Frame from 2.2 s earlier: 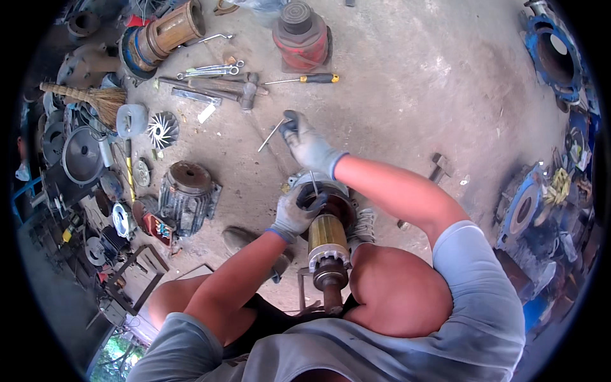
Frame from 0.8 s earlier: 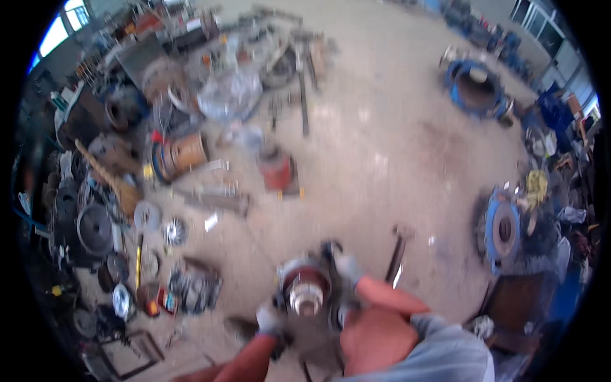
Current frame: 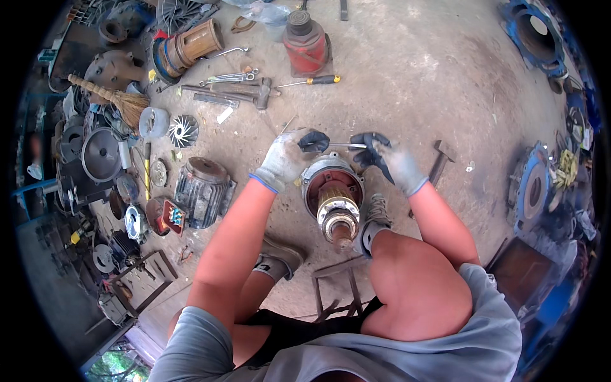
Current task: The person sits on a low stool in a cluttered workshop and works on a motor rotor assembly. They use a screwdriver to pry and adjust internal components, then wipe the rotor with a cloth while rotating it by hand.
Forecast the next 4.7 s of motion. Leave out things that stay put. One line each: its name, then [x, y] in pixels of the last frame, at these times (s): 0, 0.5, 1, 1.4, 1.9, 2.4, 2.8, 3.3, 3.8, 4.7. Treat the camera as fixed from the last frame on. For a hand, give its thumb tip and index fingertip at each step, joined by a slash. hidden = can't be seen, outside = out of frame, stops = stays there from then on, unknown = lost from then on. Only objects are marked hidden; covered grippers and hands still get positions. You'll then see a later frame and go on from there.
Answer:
long steel hex key: [344, 145] [347, 116] [354, 165] [353, 177] [358, 181] [361, 182] [358, 169] [357, 171] [357, 176] [314, 170]
left hand: [316, 154]/[323, 141] [331, 146]/[336, 131] [316, 171]/[310, 152] [325, 190]/[313, 161] [335, 181]/[335, 160] [332, 182]/[336, 158] [337, 181]/[339, 160] [334, 181]/[339, 162] [333, 179]/[336, 162] [302, 149]/[293, 151]
right hand: [373, 142]/[357, 139] [359, 132]/[345, 120] [377, 165]/[381, 172] [372, 172]/[381, 173] [377, 182]/[385, 184] [378, 186]/[387, 192] [370, 160]/[381, 157] [372, 166]/[382, 165] [373, 170]/[381, 169] [373, 130]/[364, 129]

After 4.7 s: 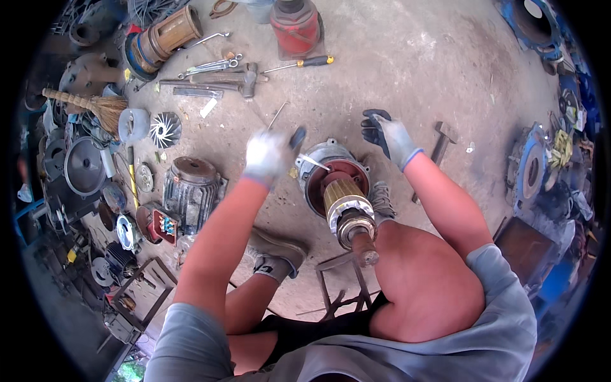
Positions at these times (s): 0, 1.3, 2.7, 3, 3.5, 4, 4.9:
long steel hex key: [313, 161] [394, 150] [343, 160] [348, 153] [340, 154] [350, 162] [365, 167]
left hand: [299, 139]/[289, 141] [343, 167]/[355, 158] [329, 163]/[316, 144] [341, 159]/[336, 135] [339, 167]/[340, 140] [337, 164]/[337, 141] [341, 165]/[343, 146]
right hand: [374, 114]/[365, 113] [401, 161]/[399, 159] [357, 163]/[355, 151] [357, 156]/[355, 146] [356, 154]/[355, 140] [357, 166]/[356, 148] [387, 176]/[386, 163]

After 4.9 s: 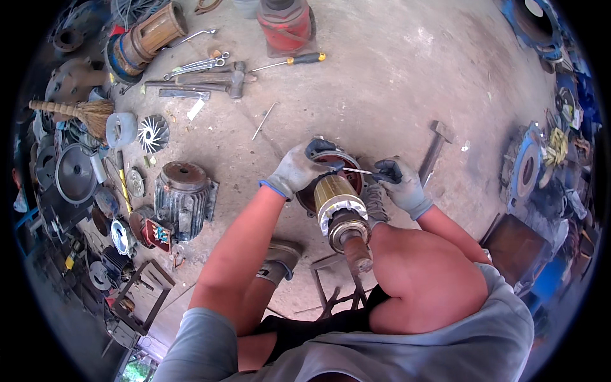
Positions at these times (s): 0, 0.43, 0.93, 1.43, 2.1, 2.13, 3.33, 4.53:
long steel hex key: [357, 171] [359, 174] [355, 156] [345, 149] [358, 148] [358, 147] [359, 155] [328, 140]
left hand: [333, 170]/[335, 150] [325, 170]/[327, 150] [328, 168]/[325, 147] [322, 165]/[323, 151] [326, 159]/[325, 144] [324, 158]/[323, 144] [326, 170]/[318, 154] [329, 165]/[324, 148]
right hand: [379, 179]/[379, 166] [412, 158]/[398, 150] [412, 119]/[393, 112] [393, 101]/[381, 93] [412, 95]/[386, 94] [413, 95]/[386, 95] [423, 178]/[418, 171] [334, 80]/[325, 82]

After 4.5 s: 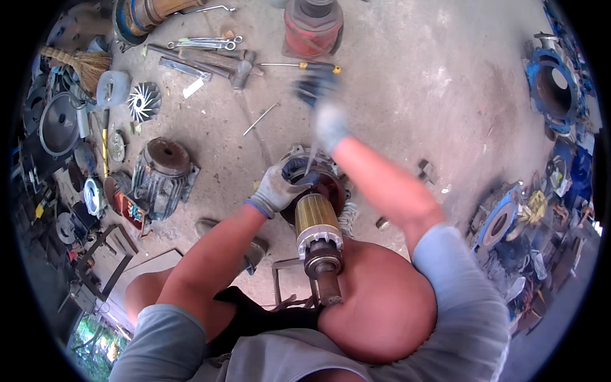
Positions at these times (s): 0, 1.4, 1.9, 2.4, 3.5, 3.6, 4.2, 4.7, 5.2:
long steel hex key: [311, 159] [286, 136] [311, 157] [333, 153] [297, 158] [300, 154] [277, 163] [278, 148] [321, 161]
left hand: [307, 183]/[305, 165] [292, 174]/[294, 162] [281, 164]/[292, 158] [303, 175]/[299, 160] [298, 183]/[293, 162] [296, 184]/[291, 160] [299, 182]/[293, 159] [300, 177]/[295, 159] [274, 169]/[284, 161]
right hand: [330, 98]/[321, 97] [279, 126]/[274, 130] [323, 126]/[313, 129] [344, 145]/[334, 142] [291, 89]/[279, 92] [304, 90]/[290, 90] [231, 108]/[228, 104] [265, 124]/[261, 132] [337, 139]/[327, 133]

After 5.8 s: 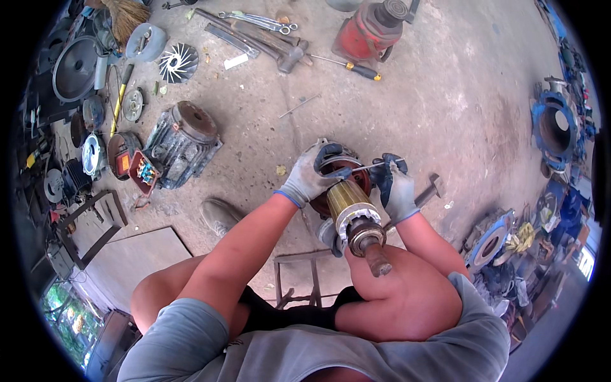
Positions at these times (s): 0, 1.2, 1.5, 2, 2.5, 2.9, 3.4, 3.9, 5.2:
long steel hex key: [372, 166] [365, 184] [364, 185] [369, 160] [341, 141] [349, 128] [308, 139] [303, 153] hidden
motor rotor with end cover: [349, 202] [349, 202] [349, 202] [349, 202] [349, 202] [349, 202] [349, 202] [349, 202] [331, 199]
left hand: [344, 173]/[340, 149] [342, 174]/[341, 151] [336, 172]/[334, 153] [335, 174]/[336, 154] [333, 168]/[335, 151] [335, 166]/[336, 151] [311, 135]/[287, 109] [299, 115]/[281, 121] [283, 199]/[283, 200]
right hand: [391, 160]/[384, 155] [399, 184]/[388, 177] [395, 195]/[395, 185] [419, 167]/[411, 153] [355, 71]/[337, 71] [405, 100]/[386, 92] [333, 96]/[321, 96] [382, 126]/[367, 121] [338, 163]/[340, 149]

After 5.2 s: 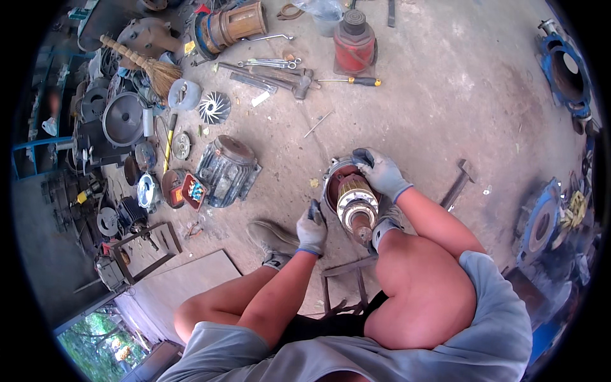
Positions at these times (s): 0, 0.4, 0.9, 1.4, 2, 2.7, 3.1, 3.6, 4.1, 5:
long steel hex key: hidden [348, 104] [364, 176] [359, 176] [372, 174] [344, 175] [328, 175] [312, 190] [310, 212] [347, 158]
motor rotor with end cover: [354, 194] [354, 197] [354, 197] [354, 197] [354, 197] [354, 197] [354, 197] [354, 197] [339, 210] [373, 186]
left hand: [316, 205]/[318, 209] [334, 143]/[330, 125] [327, 196]/[312, 167] [338, 189]/[338, 173] [338, 182]/[340, 168] [337, 175]/[337, 166] [304, 152]/[288, 138] [299, 168]/[289, 186] [297, 222]/[293, 218] [325, 155]/[318, 149]
right hand: [358, 164]/[359, 152] [353, 131]/[346, 122] [385, 180]/[380, 169] [377, 180]/[377, 170] [407, 163]/[396, 165] [319, 129]/[325, 135] [316, 130]/[318, 135] [368, 139]/[363, 135] [342, 184]/[338, 170] [386, 173]/[390, 165]

